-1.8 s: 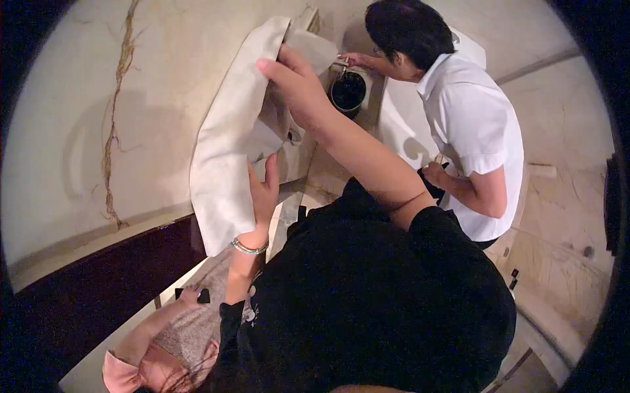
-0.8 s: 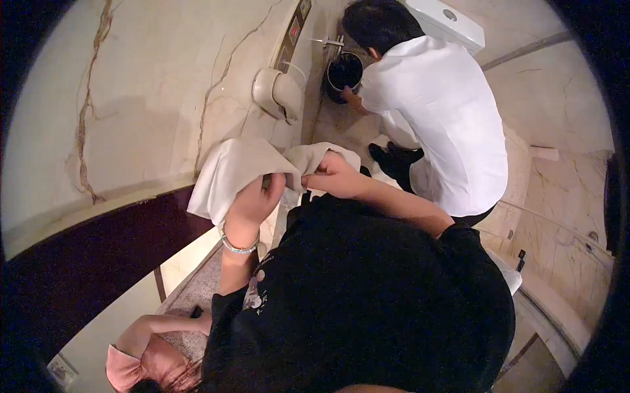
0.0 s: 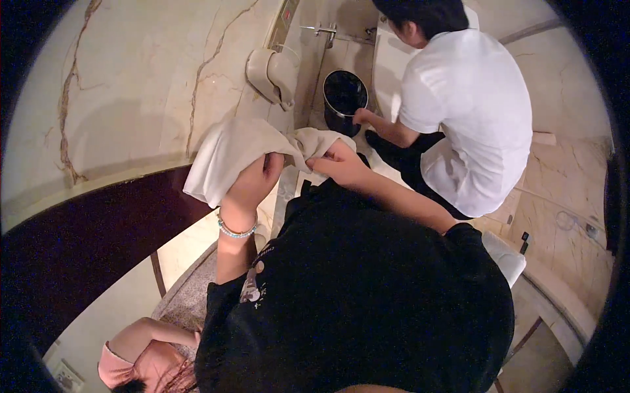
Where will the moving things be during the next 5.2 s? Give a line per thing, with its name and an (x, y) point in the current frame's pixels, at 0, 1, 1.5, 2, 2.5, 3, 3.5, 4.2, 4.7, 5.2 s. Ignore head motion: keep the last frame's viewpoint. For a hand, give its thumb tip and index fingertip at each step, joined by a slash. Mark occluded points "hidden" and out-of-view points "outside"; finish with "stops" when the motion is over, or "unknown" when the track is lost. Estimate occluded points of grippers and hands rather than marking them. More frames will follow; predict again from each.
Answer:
light gray cleaning cloth: (268, 147) (365, 215) (386, 241) (372, 249) (391, 253) (419, 249) (397, 237) (390, 227) (390, 176) (414, 150)
left hand: (274, 147)/(274, 138) (348, 217)/(350, 209) (359, 236)/(370, 249) (353, 243)/(359, 234) (378, 256)/(371, 256) (406, 263)/(404, 258) (394, 245)/(387, 241) (379, 236)/(391, 250) (388, 184)/(386, 178) (442, 186)/(428, 167)
right hand: (308, 165)/(298, 148) (376, 239)/(370, 231) (384, 267)/(381, 259) (378, 277)/(374, 266) (396, 283)/(394, 272) (419, 278)/(417, 269) (413, 251)/(413, 242) (403, 232)/(395, 227) (414, 140)/(400, 155) (437, 81)/(415, 80)

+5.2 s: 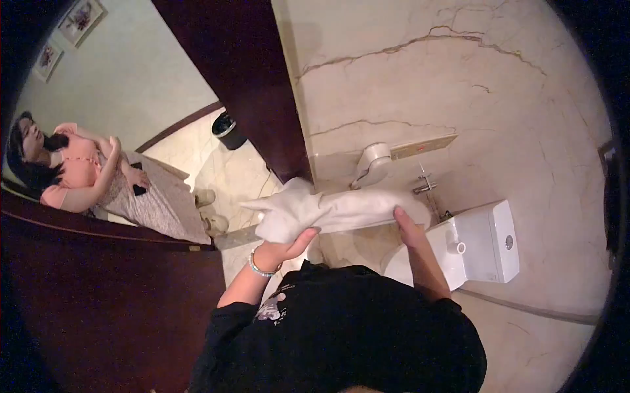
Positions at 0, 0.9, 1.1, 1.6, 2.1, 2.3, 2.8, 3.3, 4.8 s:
light gray cleaning cloth: (330, 209) (389, 5) (383, 66) (389, 13) (397, 50) (402, 41) (406, 56) (458, 23) (480, 32)
left hand: (314, 228)/(319, 207) (356, 27)/outside (356, 69)/(353, 42) (358, 22)/outside (353, 41)/(341, 21) (355, 11)/(356, 7) (393, 58)/(389, 9) (443, 13)/outside (485, 10)/outside
right hand: (395, 209)/(387, 202) (434, 11)/outside (414, 64)/(411, 40) (426, 32)/outside (436, 42)/(431, 32) (449, 24)/(440, 18) (426, 73)/(454, 41) (470, 32)/(499, 13) (518, 28)/(542, 31)

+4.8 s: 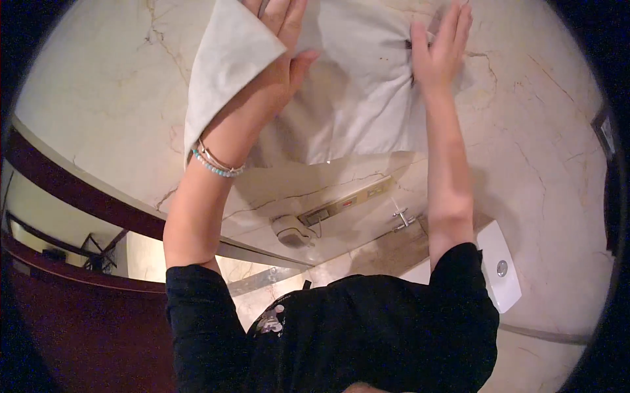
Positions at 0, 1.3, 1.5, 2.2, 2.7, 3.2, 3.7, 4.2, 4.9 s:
light gray cleaning cloth: (330, 79) (346, 89) (338, 128) (334, 88) (342, 118) (365, 75) (350, 148) (364, 109) (352, 159)
left hand: (310, 50)/outside (324, 103)/(325, 41) (322, 148)/(317, 93) (312, 102)/(305, 47) (325, 142)/(320, 85) (339, 87)/(351, 35) (330, 155)/(333, 117) (342, 130)/(343, 82) (334, 180)/(333, 146)
right hand: (415, 25)/(456, 7) (375, 92)/(399, 52) (366, 136)/(383, 97) (371, 89)/(395, 49) (377, 122)/(398, 86) (405, 69)/(432, 36) (376, 155)/(397, 124) (400, 97)/(420, 65) (374, 156)/(393, 131)

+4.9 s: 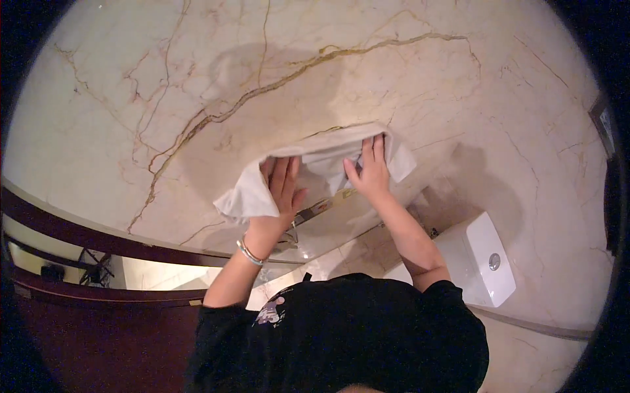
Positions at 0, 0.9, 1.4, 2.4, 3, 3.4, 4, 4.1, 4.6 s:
light gray cleaning cloth: (320, 165) (318, 141) (316, 147) (293, 161) (292, 182) (275, 162) (281, 192) (286, 200) (261, 191)
left hand: (301, 190)/(295, 156) (291, 157)/(284, 122) (312, 146)/(318, 115) (275, 179)/(271, 144) (268, 199)/(254, 175) (255, 181)/(243, 153) (260, 203)/(250, 188) (262, 205)/(253, 194) (235, 202)/(231, 184)
right hand: (346, 158)/(366, 130) (357, 128)/(381, 95) (324, 138)/(329, 104) (327, 148)/(345, 110) (320, 180)/(332, 148) (314, 151)/(333, 115) (306, 182)/(319, 151) (307, 192)/(317, 162) (285, 180)/(304, 141)

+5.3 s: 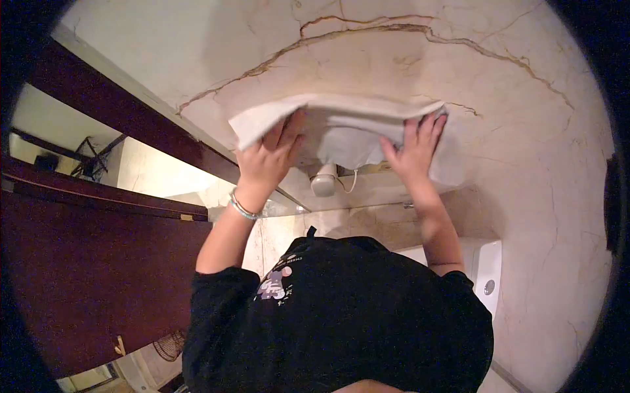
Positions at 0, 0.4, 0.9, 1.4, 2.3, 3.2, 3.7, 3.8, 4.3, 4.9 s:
light gray cleaning cloth: (346, 130) (351, 141) (325, 112) (325, 140) (289, 188) (165, 204) (166, 170) (159, 162) (161, 149) (159, 150)
left hand: (300, 138)/(301, 114) (335, 154)/(325, 125) (304, 118)/(304, 85) (297, 140)/(297, 118) (255, 193)/(246, 187) (160, 201)/(156, 188) (161, 164)/(167, 160) (150, 155)/(160, 152) (159, 143)/(170, 143) (158, 149)/(168, 149)
right hand: (381, 138)/(410, 113) (372, 139)/(398, 110) (363, 110)/(405, 67) (353, 134)/(376, 107) (335, 186)/(341, 179) (172, 211)/(177, 202) (220, 207)/(229, 204) (220, 217)/(231, 217) (195, 247)/(198, 256) (213, 220)/(211, 224)

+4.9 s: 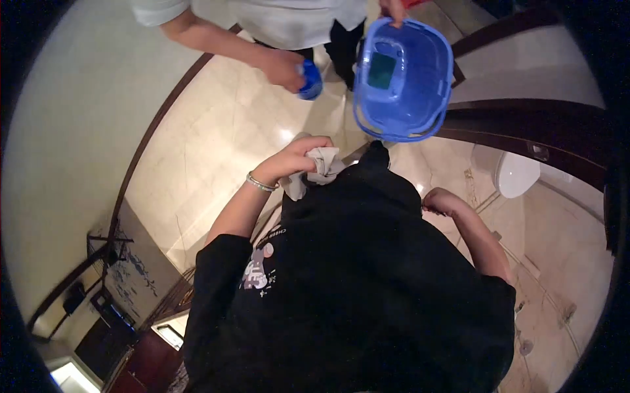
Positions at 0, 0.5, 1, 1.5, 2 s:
light gray cleaning cloth: (315, 167) (363, 145) (427, 147) (484, 172) (540, 156)
black cased handheld device: hidden hidden (452, 167) (491, 186) (553, 158)
left hand: (313, 166)/(329, 154) (376, 142)/(387, 134) (440, 174)/(445, 169) (491, 191)/(492, 188) (545, 152)/(543, 148)
right hand: (426, 199)/(430, 205) (410, 132)/(408, 133) (464, 173)/(462, 170) (492, 191)/(492, 184) (560, 163)/(559, 157)

